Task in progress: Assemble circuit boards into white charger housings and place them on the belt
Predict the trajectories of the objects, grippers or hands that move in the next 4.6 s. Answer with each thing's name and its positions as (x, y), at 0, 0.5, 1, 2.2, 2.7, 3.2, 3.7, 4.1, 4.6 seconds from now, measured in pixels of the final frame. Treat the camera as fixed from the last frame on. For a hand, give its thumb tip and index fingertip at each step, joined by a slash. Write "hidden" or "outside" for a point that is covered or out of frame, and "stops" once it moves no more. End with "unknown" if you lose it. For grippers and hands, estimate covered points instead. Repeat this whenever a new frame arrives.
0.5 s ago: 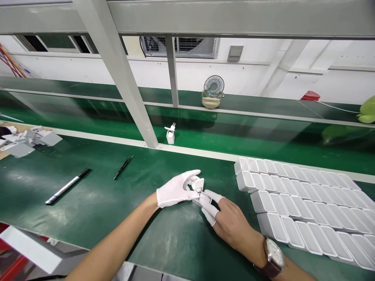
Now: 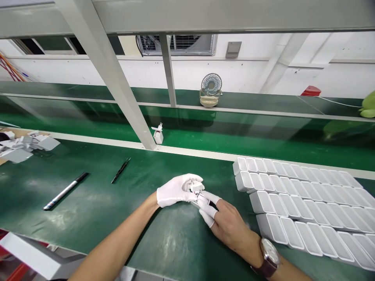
white charger housing: (199, 201) (196, 204) (197, 200) (207, 201) (204, 202) (203, 206) (206, 198) stops
circuit board with wired plug cap: (197, 194) (196, 197) (198, 194) hidden hidden hidden (202, 199) stops
left hand: (200, 200)/(203, 182) (193, 192)/(193, 180) (183, 172)/(183, 168) (210, 215)/(210, 187) (207, 212)/(210, 190) (201, 197)/(207, 194) (206, 202)/(206, 193) (204, 200)/(206, 193) (202, 198)/(206, 195)
right hand: (207, 213)/(202, 209) (205, 212)/(197, 200) (209, 213)/(199, 201) (215, 197)/(205, 194) (212, 199)/(203, 195) (211, 200)/(202, 195) (213, 207)/(212, 193) (214, 209)/(212, 193) (214, 207)/(209, 195)

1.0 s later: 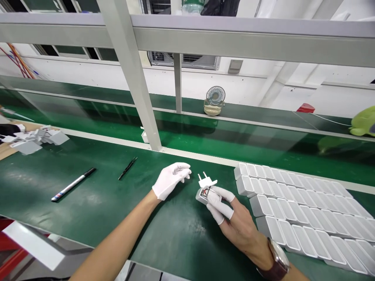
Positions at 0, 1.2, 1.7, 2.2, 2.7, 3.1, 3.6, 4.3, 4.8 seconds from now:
white charger housing: (203, 197) (212, 199) (210, 200) (209, 204) (211, 197) stops
circuit board with wired plug cap: (205, 191) hidden hidden hidden (208, 197) stops
left hand: (191, 171)/(190, 168) (215, 213)/(216, 185) (212, 210)/(216, 188) (206, 195)/(213, 192) (210, 201)/(211, 192) (208, 199)/(212, 192) (207, 197)/(211, 194) (209, 198)/(211, 193) (208, 205)/(212, 183)
right hand: (214, 210)/(207, 197) (220, 196)/(210, 193) (216, 197)/(208, 193) (215, 198)/(207, 194) (217, 206)/(217, 192) (218, 208)/(217, 192) (218, 206)/(214, 194) stops

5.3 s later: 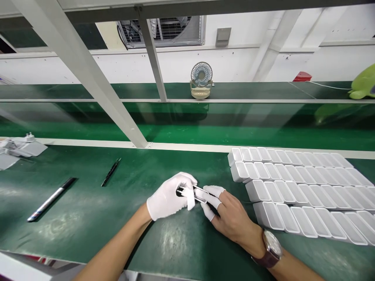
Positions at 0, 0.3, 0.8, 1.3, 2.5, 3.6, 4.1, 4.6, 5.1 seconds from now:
white charger housing: (199, 194) (199, 196) (198, 198) (200, 201) (198, 202) (198, 202) (200, 202) (203, 204) (205, 208)
circuit board with wired plug cap: (194, 194) (195, 196) (203, 183) hidden (194, 196) (192, 197) (196, 189) (197, 192) hidden
left hand: (191, 200)/(190, 199) (192, 200)/(192, 197) (203, 224)/(200, 177) (204, 215)/(202, 185) (195, 205)/(196, 187) (192, 203)/(197, 193) (200, 218)/(195, 170) (199, 204)/(195, 177) (197, 196)/(204, 189)
right hand: (207, 205)/(201, 193) (204, 206)/(198, 191) (208, 194)/(202, 187) (206, 192)/(196, 191) (204, 208)/(196, 198) (203, 210)/(194, 195) (207, 194)/(200, 190) (209, 195)/(201, 198) (210, 198)/(205, 204)

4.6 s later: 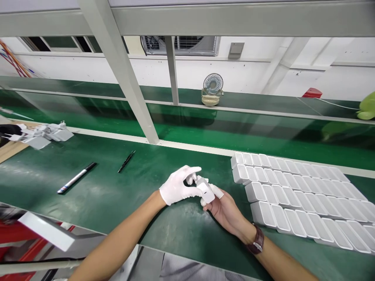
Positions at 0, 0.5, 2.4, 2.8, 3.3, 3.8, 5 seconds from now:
white charger housing: (206, 194) (208, 197) (201, 191) (201, 189) (205, 185) (207, 187) (203, 189)
left hand: (203, 194)/(201, 170) (202, 186)/(208, 182) (202, 190)/(199, 186) (205, 188)/(201, 183) (203, 199)/(206, 173) (205, 198)/(207, 174) (204, 195)/(202, 185)

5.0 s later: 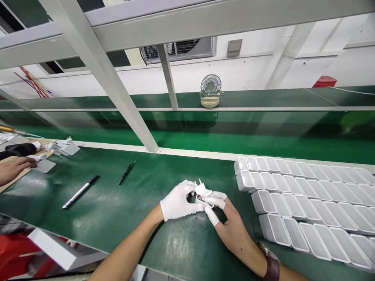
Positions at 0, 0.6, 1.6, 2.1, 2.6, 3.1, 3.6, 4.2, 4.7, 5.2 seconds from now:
white charger housing: (204, 201) (203, 201) (206, 202) (211, 204) (208, 206) (209, 204) (209, 203) (205, 204) (204, 193) (194, 150)
circuit board with wired plug cap: (202, 196) (198, 200) (202, 199) (210, 189) (206, 191) (208, 191) (209, 190) (207, 195) (200, 194) (192, 148)
left hand: (205, 208)/(203, 196) (209, 212)/(205, 199) (207, 209)/(203, 196) (210, 215)/(210, 186) (210, 213)/(210, 188) (209, 209)/(208, 186) (211, 211)/(208, 186) (200, 197)/(204, 187) (201, 198)/(202, 192) (195, 151)/(190, 152)
right hand: (210, 210)/(205, 198) (212, 213)/(202, 203) (210, 209)/(207, 193) (216, 198)/(209, 198) (218, 199)/(209, 214) (218, 199)/(210, 215) (218, 198)/(209, 213) (214, 201)/(208, 205) (211, 203)/(208, 196) (187, 238)/(190, 235)

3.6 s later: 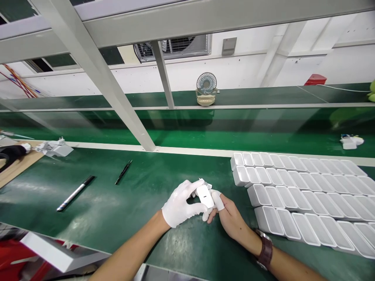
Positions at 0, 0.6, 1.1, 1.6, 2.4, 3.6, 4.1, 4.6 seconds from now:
white charger housing: (205, 197) (201, 198) (200, 188) (191, 147) (108, 133) stops
circuit board with wired plug cap: (204, 184) (203, 189) (195, 189) (188, 145) (102, 130) stops
white charger housing: (241, 176) (241, 176) (241, 176) (241, 176) (239, 177) (202, 182) (195, 168) (194, 172)
circuit board with wired plug cap: (352, 141) (352, 141) (352, 141) (352, 141) (352, 141) (248, 131) (213, 123) (200, 216)
left hand: (208, 206)/(204, 183) (197, 193)/(201, 184) (198, 194)/(199, 188) (192, 149)/(187, 150) (241, 182)/(233, 184) (199, 189)/(203, 191) (195, 180)/(195, 183) (196, 179)/(194, 180)
right hand: (215, 194)/(206, 209) (211, 196)/(205, 201) (208, 199)/(205, 192) (185, 234)/(188, 231) (187, 239)/(194, 231) (247, 132)/(251, 131) (214, 137)/(213, 126) (207, 232)/(199, 207)

